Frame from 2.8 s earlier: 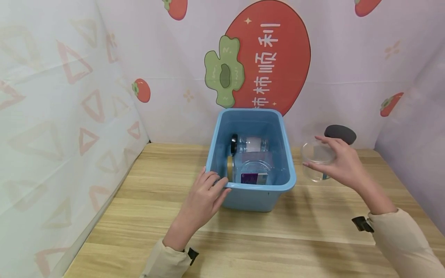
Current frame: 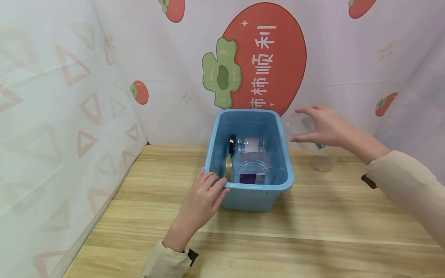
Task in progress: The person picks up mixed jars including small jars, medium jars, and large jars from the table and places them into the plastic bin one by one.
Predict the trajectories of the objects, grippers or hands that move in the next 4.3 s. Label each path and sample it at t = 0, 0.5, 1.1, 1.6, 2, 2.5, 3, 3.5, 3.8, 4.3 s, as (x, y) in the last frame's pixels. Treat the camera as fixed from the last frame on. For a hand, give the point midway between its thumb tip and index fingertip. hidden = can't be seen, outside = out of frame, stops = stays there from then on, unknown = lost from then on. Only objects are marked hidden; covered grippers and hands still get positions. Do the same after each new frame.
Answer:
clear jar with teal label: (305, 134) (299, 130) (290, 127) (284, 125) (278, 124) (269, 124) (262, 127) (234, 142) stops
right hand: (295, 126) (289, 123) (278, 121) (273, 118) (267, 116) (257, 117) (251, 121) (257, 120) (269, 120) (285, 116)

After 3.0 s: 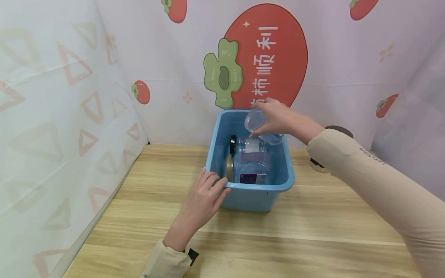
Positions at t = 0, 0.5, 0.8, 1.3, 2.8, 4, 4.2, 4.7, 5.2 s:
clear jar with teal label: (264, 127) (235, 143) stops
right hand: (252, 122) (258, 121) (270, 120) (286, 117) (318, 119) (332, 127) (333, 128) (334, 131) (334, 132)

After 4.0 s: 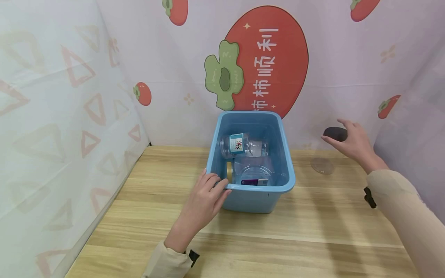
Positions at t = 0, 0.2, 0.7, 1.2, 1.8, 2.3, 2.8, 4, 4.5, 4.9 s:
large clear jar with black lid: (330, 151) (330, 151) (330, 150) (328, 150) (329, 150) (328, 151) (329, 151) (329, 153) (324, 149) (323, 145)
right hand: (334, 128) (335, 129) (335, 132) (335, 134) (335, 133) (332, 133) (331, 134) (322, 133) (314, 131) (311, 128)

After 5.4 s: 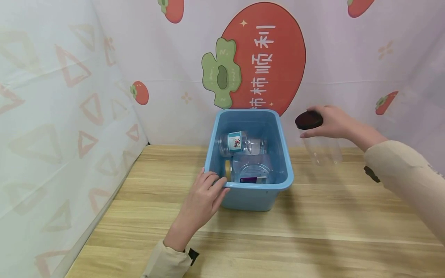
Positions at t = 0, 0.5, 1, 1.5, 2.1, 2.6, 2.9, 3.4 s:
large clear jar with black lid: (319, 139) (317, 135) (314, 130) (310, 125) (305, 122) (300, 120) (295, 119) hidden
right hand: (306, 124) (303, 120) (299, 115) (292, 110) (286, 105) (280, 103) (276, 102) unknown

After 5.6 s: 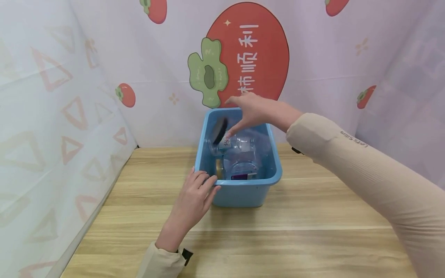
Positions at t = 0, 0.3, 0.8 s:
large clear jar with black lid: (243, 141) (238, 169) (238, 169)

